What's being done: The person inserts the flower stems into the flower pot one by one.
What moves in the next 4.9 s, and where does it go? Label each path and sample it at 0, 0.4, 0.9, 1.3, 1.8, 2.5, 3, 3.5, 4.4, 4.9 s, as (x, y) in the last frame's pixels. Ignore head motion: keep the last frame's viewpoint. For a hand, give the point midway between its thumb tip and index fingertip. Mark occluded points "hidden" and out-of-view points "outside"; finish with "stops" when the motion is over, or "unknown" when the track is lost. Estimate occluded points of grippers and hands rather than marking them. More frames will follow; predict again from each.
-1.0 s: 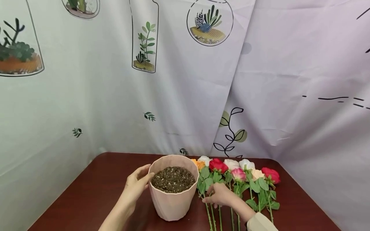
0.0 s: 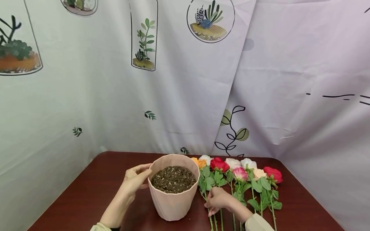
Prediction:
orange rose: (204, 188) (207, 184) (221, 166) (216, 135) (206, 113) (174, 123) (167, 127) (165, 130) stops
right hand: (204, 209) (208, 200) (217, 179) (211, 147) (197, 126) (168, 138) (162, 146) stops

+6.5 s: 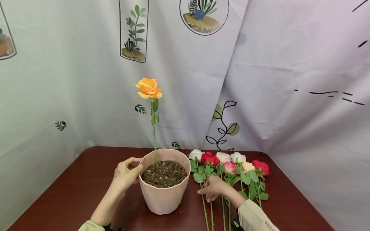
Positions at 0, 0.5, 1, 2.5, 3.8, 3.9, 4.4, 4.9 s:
white rose: (201, 183) (202, 184) (203, 184) (197, 119) (172, 121) (172, 121) (167, 123) (167, 124)
right hand: (199, 197) (200, 201) (200, 196) (192, 135) (165, 140) (164, 141) (161, 144) (161, 144)

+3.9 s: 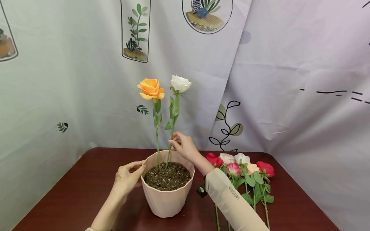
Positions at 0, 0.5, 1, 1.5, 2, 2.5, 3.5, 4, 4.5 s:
red rose: (216, 209) (216, 209) (216, 209) (216, 209) (216, 209) (216, 209) (213, 189) (213, 188) (216, 172)
right hand: (166, 142) (164, 146) (163, 145) (173, 144) (205, 156) (216, 181) (213, 206) (214, 205) (215, 180)

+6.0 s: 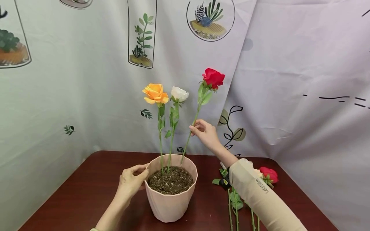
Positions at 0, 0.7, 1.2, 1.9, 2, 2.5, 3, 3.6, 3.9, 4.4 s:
red rose: (198, 113) (187, 125) (186, 129) stops
right hand: (188, 128) (179, 142) (178, 145) (176, 147) (176, 147) (193, 147) (225, 159) (234, 190) (229, 205) (227, 214)

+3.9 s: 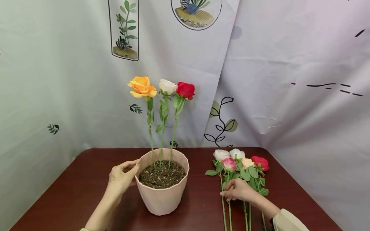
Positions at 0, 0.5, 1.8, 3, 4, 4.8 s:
pale blush rose: (221, 184) (222, 184) (225, 161) (200, 113) (186, 126) (188, 126)
right hand: (222, 195) (220, 205) (224, 176) (188, 132) (176, 150) (174, 152)

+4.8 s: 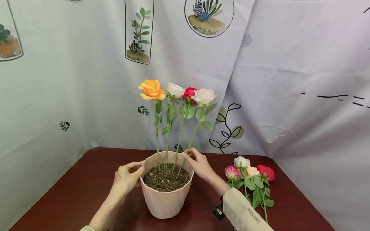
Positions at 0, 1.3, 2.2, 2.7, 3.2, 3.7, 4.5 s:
pink and cream rose: (232, 184) (232, 184) (226, 191) (225, 192) (233, 189) (234, 178) (227, 124)
right hand: (180, 155) (232, 201) (229, 215) (232, 219) (232, 210) (234, 199) (211, 144)

